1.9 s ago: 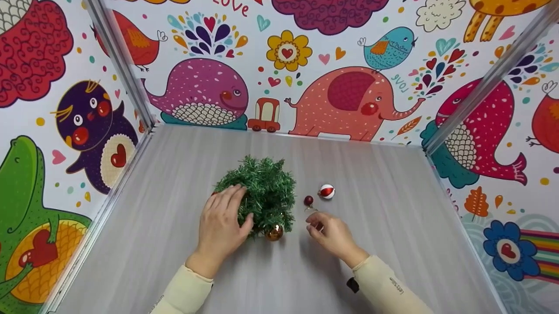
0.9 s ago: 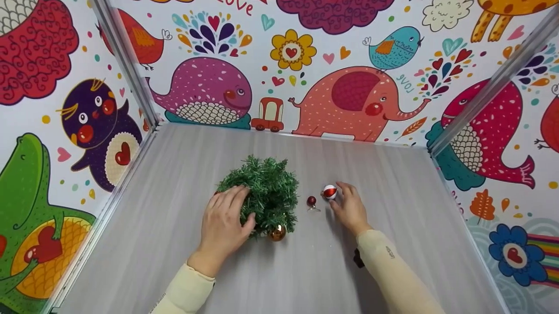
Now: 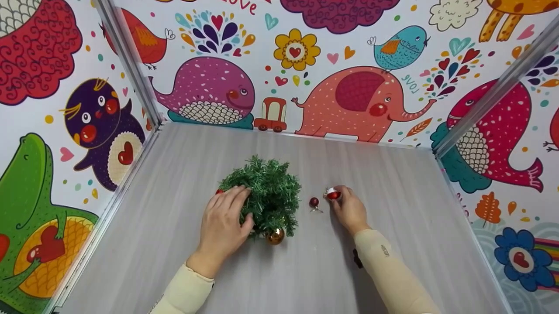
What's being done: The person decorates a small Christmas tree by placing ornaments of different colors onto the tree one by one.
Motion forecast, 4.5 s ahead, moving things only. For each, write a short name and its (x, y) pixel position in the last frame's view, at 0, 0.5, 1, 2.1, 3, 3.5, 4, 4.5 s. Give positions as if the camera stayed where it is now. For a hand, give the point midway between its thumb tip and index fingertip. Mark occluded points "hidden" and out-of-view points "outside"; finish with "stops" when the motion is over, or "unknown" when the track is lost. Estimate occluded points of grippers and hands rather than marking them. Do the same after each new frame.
red and white ball ornament: (333, 194) (333, 194) (334, 194) (334, 194) (335, 194) (330, 196) (322, 209) (310, 219)
left hand: (249, 205) (245, 203) (241, 200) (237, 194) (237, 197) stops
right hand: (334, 198) (333, 199) (335, 199) (334, 198) (336, 197) (331, 201) (323, 215) (312, 224)

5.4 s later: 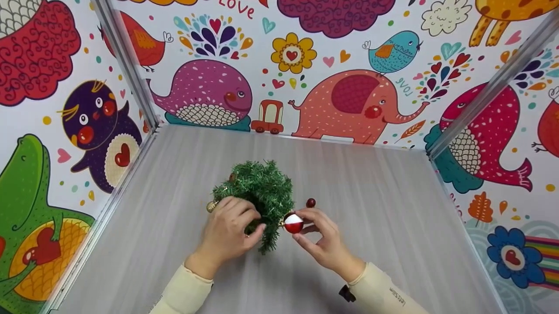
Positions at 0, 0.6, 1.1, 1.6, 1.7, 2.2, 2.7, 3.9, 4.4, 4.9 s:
red and white ball ornament: (293, 223) (291, 227) (291, 228) (292, 228) (292, 228) (288, 233) (278, 243) (273, 245) (285, 242) (285, 234)
left hand: (260, 224) (273, 230) (276, 232) (273, 232) (271, 231) (269, 229) (271, 228) (272, 227) (269, 226) (269, 218)
right hand: (295, 229) (292, 233) (292, 233) (293, 233) (294, 232) (291, 237) (292, 232) (277, 232) (283, 229) (285, 219)

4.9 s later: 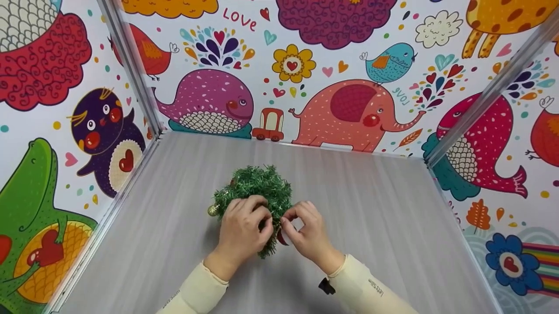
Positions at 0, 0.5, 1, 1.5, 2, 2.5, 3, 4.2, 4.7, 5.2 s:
right hand: (284, 222) (284, 218) (284, 223) (283, 221) (283, 221) (297, 215) (311, 220) (317, 214) (311, 215) (311, 215)

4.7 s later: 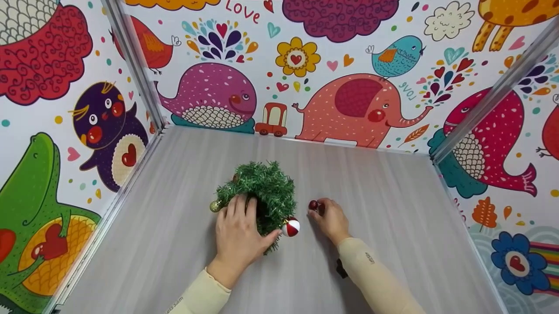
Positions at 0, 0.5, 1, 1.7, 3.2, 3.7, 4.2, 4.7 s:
left hand: (267, 218) (267, 218) (263, 218) (256, 218) (246, 217) stops

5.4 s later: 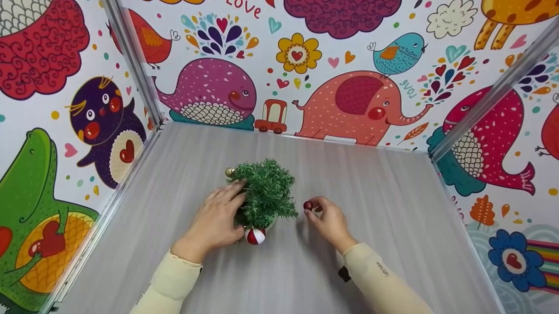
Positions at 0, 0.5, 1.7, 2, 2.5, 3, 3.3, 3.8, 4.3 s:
small dark red ball ornament: (308, 206) (303, 214) (291, 222) (290, 221) (286, 224) (281, 227) (279, 228) (282, 230) (284, 231)
left hand: (243, 214) (243, 215) (246, 211) (256, 217) (281, 227) (279, 227) (278, 229) (281, 231) (283, 231)
right hand: (307, 211) (302, 220) (289, 227) stops

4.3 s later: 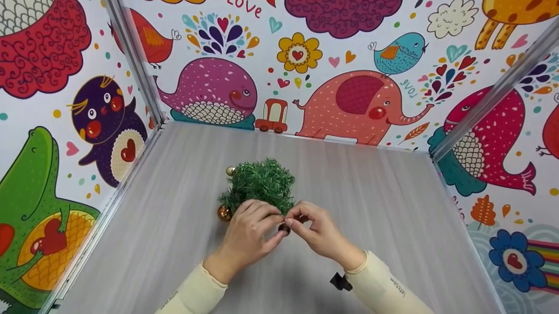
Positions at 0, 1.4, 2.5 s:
small dark red ball ornament: (284, 229) (272, 227) (271, 226)
left hand: (283, 230) (263, 223) (262, 219)
right hand: (287, 227) (276, 221) (275, 221)

